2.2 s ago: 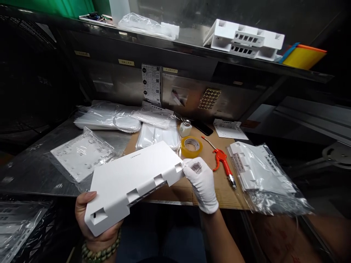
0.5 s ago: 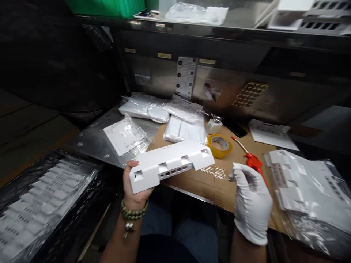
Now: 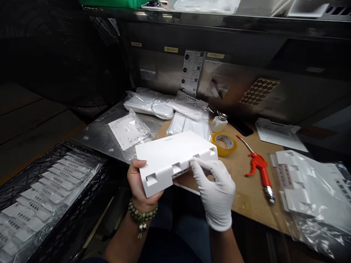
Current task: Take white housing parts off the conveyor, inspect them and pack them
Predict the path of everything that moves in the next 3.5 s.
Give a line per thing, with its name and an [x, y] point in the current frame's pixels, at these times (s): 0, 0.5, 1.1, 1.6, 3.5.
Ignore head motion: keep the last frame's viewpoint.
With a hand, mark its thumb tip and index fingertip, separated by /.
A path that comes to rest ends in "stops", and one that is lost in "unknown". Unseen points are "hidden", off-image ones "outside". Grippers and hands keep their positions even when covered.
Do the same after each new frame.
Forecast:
white plastic housing: [174, 159] [177, 160] [181, 156] [185, 169] [191, 153]
small white cleaning pad: [192, 161] [183, 170] [183, 180] hidden hidden
left hand: [147, 159]/[153, 141] [155, 161]/[159, 141] [154, 159]/[160, 141] [137, 167]/[148, 150] [168, 144]/[181, 138]
right hand: [195, 165]/[195, 162] [189, 171]/[188, 170] [192, 182]/[191, 181] [234, 168]/[225, 165] unknown

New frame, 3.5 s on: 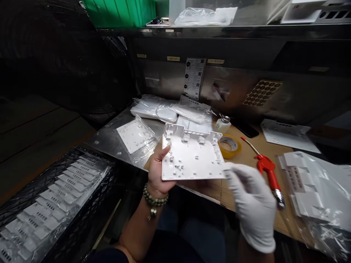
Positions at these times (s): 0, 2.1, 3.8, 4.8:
white plastic housing: [193, 155] [181, 174] [203, 169] [180, 165]
small white cleaning pad: hidden [240, 146] hidden [227, 145]
left hand: [171, 147]/[184, 141] [149, 167]/[157, 150] [162, 147]/[187, 142] [146, 152]/[160, 146]

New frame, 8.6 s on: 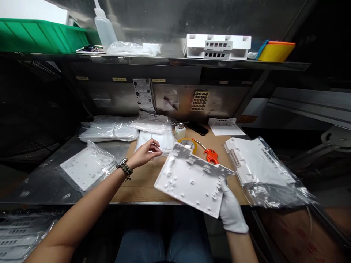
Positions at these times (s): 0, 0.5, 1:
white plastic housing: hidden [157, 177] [202, 171]

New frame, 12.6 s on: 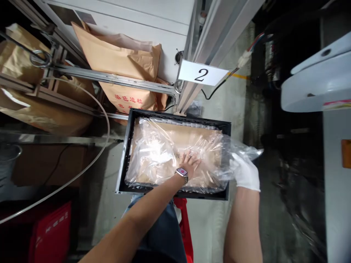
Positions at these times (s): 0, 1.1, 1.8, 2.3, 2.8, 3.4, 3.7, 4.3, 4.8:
large clear plastic liner bag: [184, 155] [178, 152] [172, 157] [177, 152] [175, 150] [175, 150] [175, 153] stops
left hand: [197, 168]/[202, 160] [191, 163]/[190, 155] [159, 148]/[157, 144] [183, 161]/[181, 152] [186, 155]/[185, 151] [184, 145]/[187, 150] [183, 153]/[184, 153] [179, 154]/[179, 155] [167, 152]/[167, 154]

